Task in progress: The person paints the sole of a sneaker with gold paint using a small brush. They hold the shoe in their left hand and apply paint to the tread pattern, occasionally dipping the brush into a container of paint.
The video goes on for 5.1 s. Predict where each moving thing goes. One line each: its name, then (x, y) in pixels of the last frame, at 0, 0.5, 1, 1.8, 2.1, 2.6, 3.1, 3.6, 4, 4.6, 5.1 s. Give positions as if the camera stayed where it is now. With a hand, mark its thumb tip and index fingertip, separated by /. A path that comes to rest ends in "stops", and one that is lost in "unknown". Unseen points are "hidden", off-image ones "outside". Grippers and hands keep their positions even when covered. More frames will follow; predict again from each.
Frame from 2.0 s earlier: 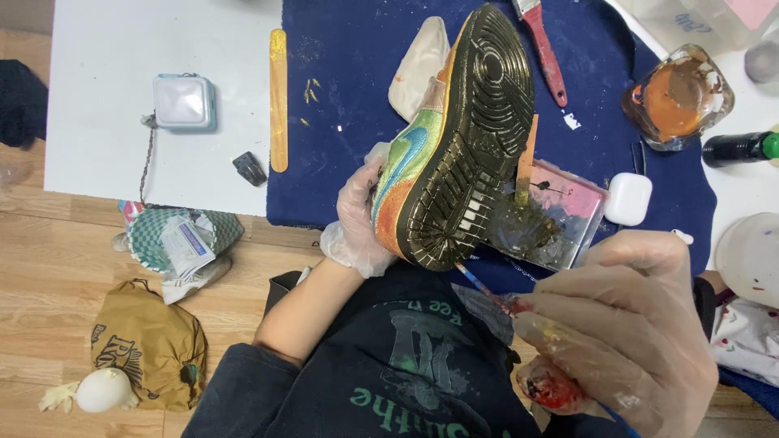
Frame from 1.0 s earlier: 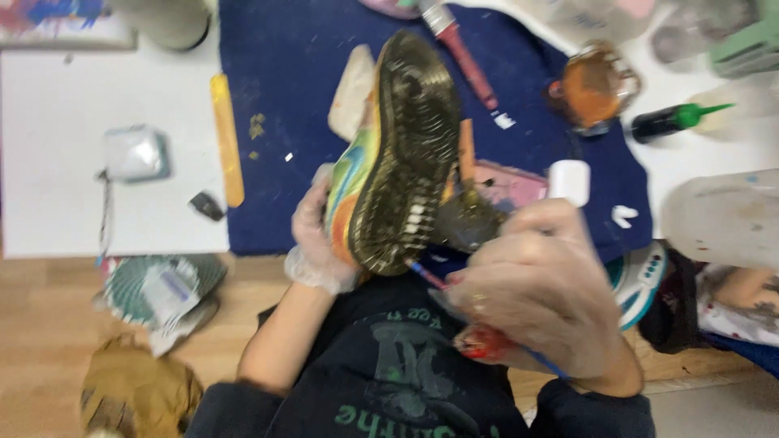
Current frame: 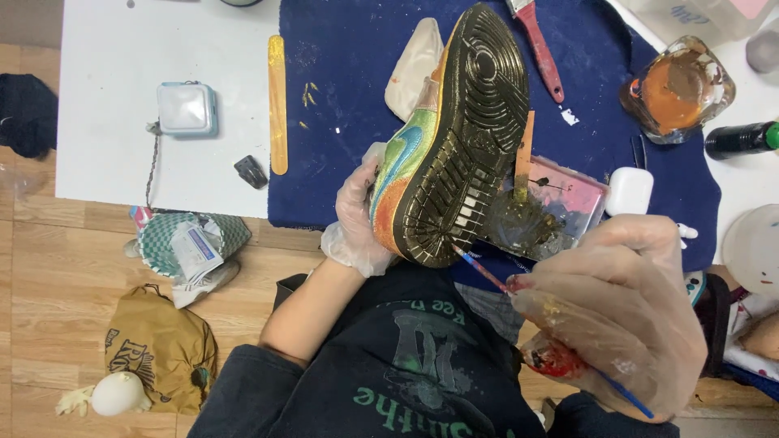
multicolored sneaker with dark gold sole: (452, 141) (452, 141) (451, 140) (451, 144) (453, 144) (453, 145) (455, 142) (453, 141) (465, 110) (466, 100) (467, 99)
thin blue paintbrush: (550, 330) (554, 335) (551, 345) (684, 281) (663, 284) (654, 259) (657, 248) (660, 242) (640, 258) (655, 257) (643, 256)
left hand: (378, 160)/(393, 165) (378, 159)/(391, 167) (378, 160)/(388, 168) (379, 163)/(395, 160) (378, 163)/(381, 175) (360, 148)/(393, 148) (379, 133)/(424, 134) (396, 109)/(439, 125) (379, 81)/(463, 123) (378, 76)/(453, 108) (393, 110)/(410, 107)
right hand: (556, 318)/(538, 283) (558, 281)/(560, 285) (539, 310)/(569, 282) (770, 330)/(735, 299) (704, 308)/(710, 300) (697, 267)/(694, 271) (701, 258)/(686, 255) (701, 257)/(695, 253) (687, 277)/(696, 275) (701, 266)/(671, 267) (683, 268)/(677, 266)

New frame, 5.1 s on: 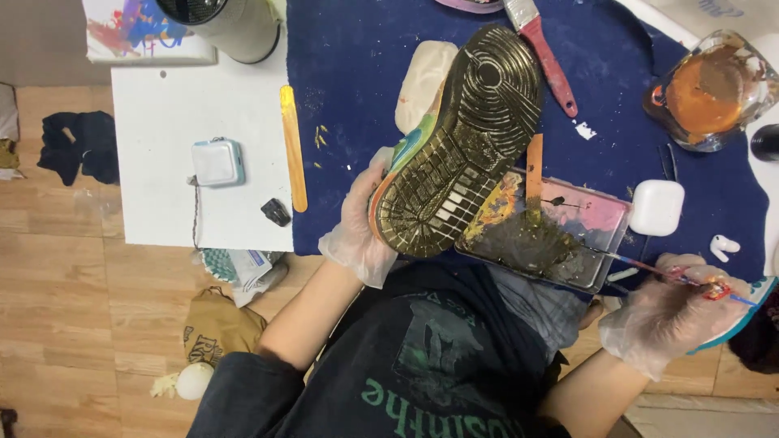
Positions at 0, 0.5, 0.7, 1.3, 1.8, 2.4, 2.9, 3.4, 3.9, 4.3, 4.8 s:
multicolored sneaker with dark gold sole: (456, 146) (463, 149) (468, 142) (470, 137) (466, 143) (475, 148) (469, 153) (464, 148) stops
thin blue paintbrush: (669, 275) (664, 272) (668, 270) (637, 265) (637, 257) (640, 274) (640, 276) (616, 277) (648, 284) (603, 275) (604, 274)
left hand: (387, 163)/(402, 158) (384, 141)/(445, 150) (386, 136)/(444, 155) (398, 139)/(423, 141) (401, 136)/(415, 133) (398, 161)/(421, 149) (419, 156)/(423, 145) (406, 152)/(407, 135) (407, 154)/(406, 134) (400, 152)/(406, 136) (403, 150)/(411, 138)
right hand: (713, 290)/(708, 285) (711, 288)/(715, 288) (710, 289)/(728, 290) (670, 275)/(669, 269) (666, 267)/(662, 264) (666, 279)/(650, 277) (664, 279)/(639, 281) (636, 278)/(616, 282) (674, 282)/(647, 288) (622, 267)/(606, 278) (621, 272)/(607, 282)

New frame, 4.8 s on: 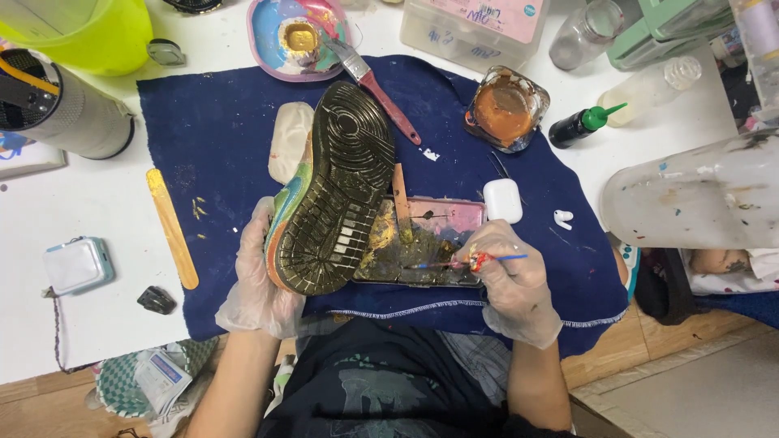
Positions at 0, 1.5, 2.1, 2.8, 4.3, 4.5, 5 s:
thin blue paintbrush: (465, 262) (479, 263) (480, 264) (474, 257) (444, 258) (435, 267) (450, 298)
left hand: (270, 203)/(282, 193) (274, 207)/(283, 193) (274, 209)/(277, 193) (279, 234)/(277, 195) (271, 209)/(282, 214) stops
right hand: (473, 255)/(471, 268) (479, 250)/(477, 265) (480, 253)/(476, 266) (478, 253)/(473, 264) (447, 253)/(438, 260) (442, 261)/(432, 262) (427, 306)/(427, 287)

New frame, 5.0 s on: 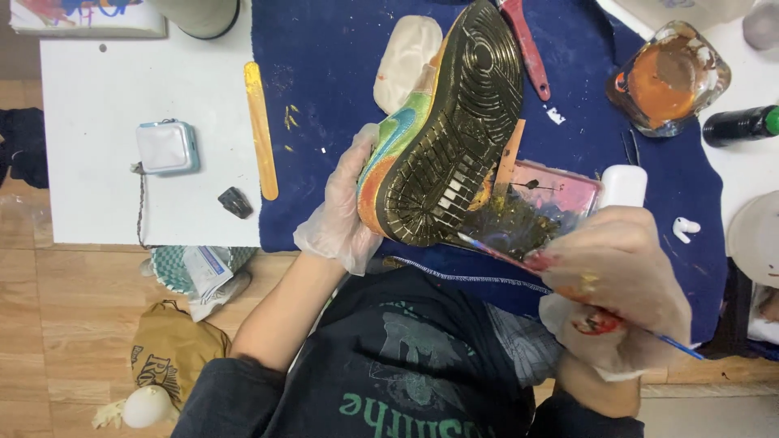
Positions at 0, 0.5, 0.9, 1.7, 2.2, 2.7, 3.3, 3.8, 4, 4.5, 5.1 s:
thin blue paintbrush: (577, 294) (550, 278) (540, 276) (527, 295) (529, 287) (523, 299) (527, 297) (523, 287) (531, 292) (520, 294) (655, 266)
left hand: (373, 141)/(385, 144) (372, 141)/(386, 140) (373, 139)/(389, 137) (379, 136)/(393, 142) (375, 136)/(384, 145) (372, 141)/(384, 144) (372, 139)/(385, 140) (373, 140)/(384, 142) (375, 136)/(388, 126) (372, 141)/(384, 142) (378, 136)/(395, 141)
right hand: (547, 296)/(546, 272) (556, 291)/(521, 264) (546, 274)/(518, 266) (521, 305)/(492, 282) (518, 303)/(500, 277) (520, 301)/(488, 279) (524, 298)/(493, 281) (511, 276)/(495, 274) (530, 311)/(498, 272) (527, 318)/(492, 276) (680, 270)/(644, 257)

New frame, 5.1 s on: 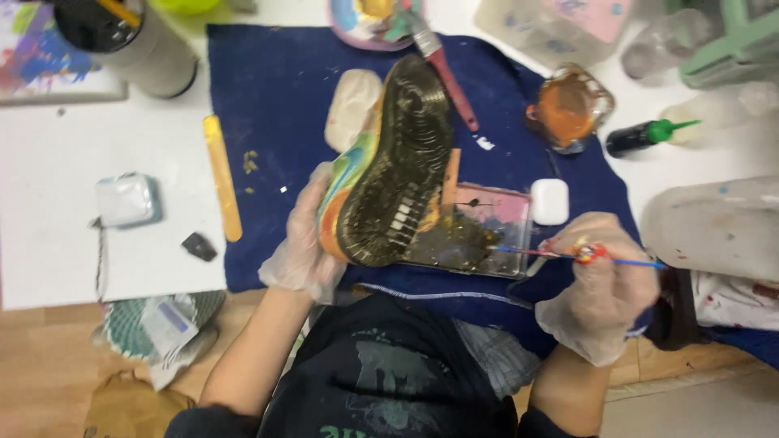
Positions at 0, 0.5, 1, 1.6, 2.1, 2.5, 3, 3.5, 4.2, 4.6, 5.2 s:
thin blue paintbrush: (575, 257) (539, 248) (545, 245) (537, 236) (513, 234) (524, 237) (510, 233) (478, 230) (554, 263) (512, 301) (485, 293)
left hand: (332, 171)/(348, 174) (343, 255)/(326, 172) (336, 172)/(344, 183) (333, 173)/(337, 185) (334, 173)/(341, 183) (334, 173)/(341, 180) (335, 173)/(343, 177) (334, 172)/(343, 180) (333, 172)/(359, 167) (340, 175)/(364, 163) (338, 177)/(363, 164)
right hand: (591, 256)/(567, 251) (548, 240)/(538, 254) (561, 240)/(545, 238) (555, 231)/(533, 228) (530, 228)/(511, 232) (540, 233)/(520, 229) (526, 229)/(507, 227) (492, 228)/(473, 226) (610, 268)/(547, 253) (502, 288)/(491, 281) (457, 253)/(454, 275)

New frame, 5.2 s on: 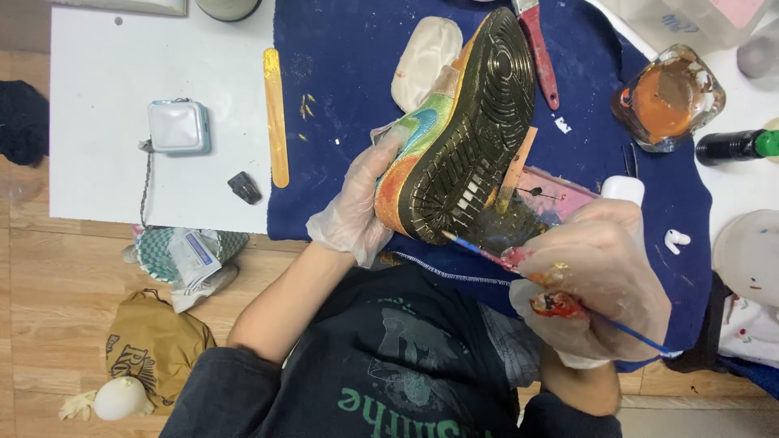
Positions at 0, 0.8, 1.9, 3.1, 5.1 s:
thin blue paintbrush: (557, 293) (536, 314) (591, 311) (548, 305) (523, 310)
right hand: (532, 244)/(522, 266) (527, 331)/(502, 281) (611, 327)/(559, 293) (537, 269)/(515, 283) (594, 231)/(598, 235)

